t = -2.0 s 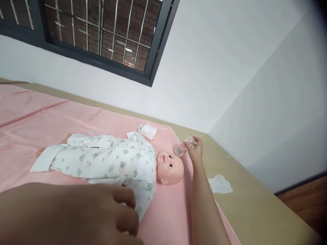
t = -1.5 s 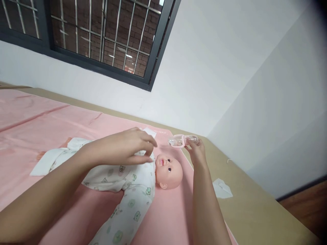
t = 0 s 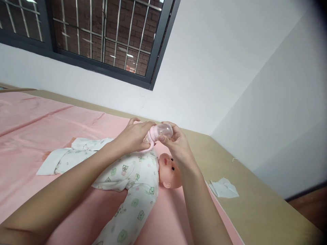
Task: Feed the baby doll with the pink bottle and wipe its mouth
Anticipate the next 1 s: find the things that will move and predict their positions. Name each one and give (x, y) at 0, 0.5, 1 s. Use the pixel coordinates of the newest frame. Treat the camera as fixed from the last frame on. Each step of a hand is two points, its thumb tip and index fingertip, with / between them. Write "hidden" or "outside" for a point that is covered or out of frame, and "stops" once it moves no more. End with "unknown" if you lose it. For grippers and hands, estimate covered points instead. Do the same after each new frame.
pink baby bottle: (149, 137) (127, 125) (116, 123)
clear bottle cap: (165, 131) (185, 142) (178, 153)
left hand: (149, 140)/(156, 128) (129, 131)/(128, 122) (119, 129)/(116, 117)
right hand: (160, 135)/(164, 123) (179, 142)/(186, 135) (184, 145)/(188, 145)

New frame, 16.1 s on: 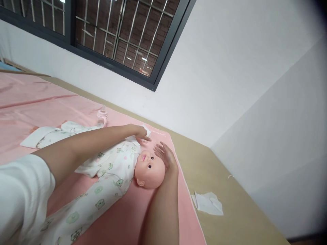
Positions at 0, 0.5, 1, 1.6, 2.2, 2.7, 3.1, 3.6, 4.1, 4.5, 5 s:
white tissue: (147, 131) (161, 144) (160, 135) (149, 140) (142, 134) (132, 161) (133, 163) (133, 160) (136, 157) stops
left hand: (153, 142)/(144, 140) (164, 131)/(167, 139) (161, 135)/(159, 123) (146, 141)/(147, 143) (139, 127)/(143, 126) (137, 156)/(131, 152) (138, 156)/(131, 155) (138, 153)/(132, 152) (138, 149)/(135, 152) (137, 148)/(141, 151) (135, 151)/(144, 155)
right hand: (163, 143)/(161, 142) (166, 139)/(167, 135) (165, 129)/(164, 124) (159, 125)/(158, 116) (150, 122)/(153, 113) (158, 134)/(158, 132) (154, 143)/(154, 141) (151, 145)/(152, 144) (151, 144)/(151, 144) (153, 144)/(153, 145) (152, 148)/(154, 146)

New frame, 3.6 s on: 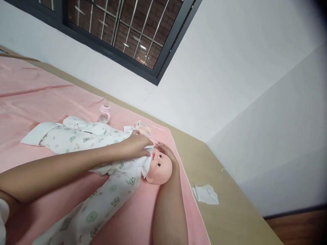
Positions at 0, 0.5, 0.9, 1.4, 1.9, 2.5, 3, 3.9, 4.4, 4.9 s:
left hand: (149, 153)/(144, 152) (149, 149)/(146, 152) (147, 147)/(152, 150) (145, 150)/(154, 155) (148, 153)/(143, 152) (150, 156)/(143, 154) (148, 151)/(144, 152) (148, 148)/(151, 152) (145, 150)/(152, 155) (147, 153)/(146, 155)

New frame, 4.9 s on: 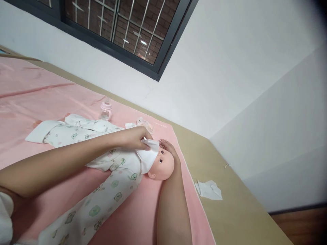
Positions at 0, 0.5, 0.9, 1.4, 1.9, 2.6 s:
left hand: (149, 149)/(147, 151) (148, 152)/(144, 153) (147, 148)/(143, 148) (148, 145)/(147, 148) (148, 145)/(153, 150) (149, 141)/(153, 145)
right hand: (159, 140)/(160, 140) (158, 140)/(159, 138) (159, 139)/(159, 139) (160, 139)/(161, 139) (161, 140)/(161, 140) (167, 135)/(167, 132)

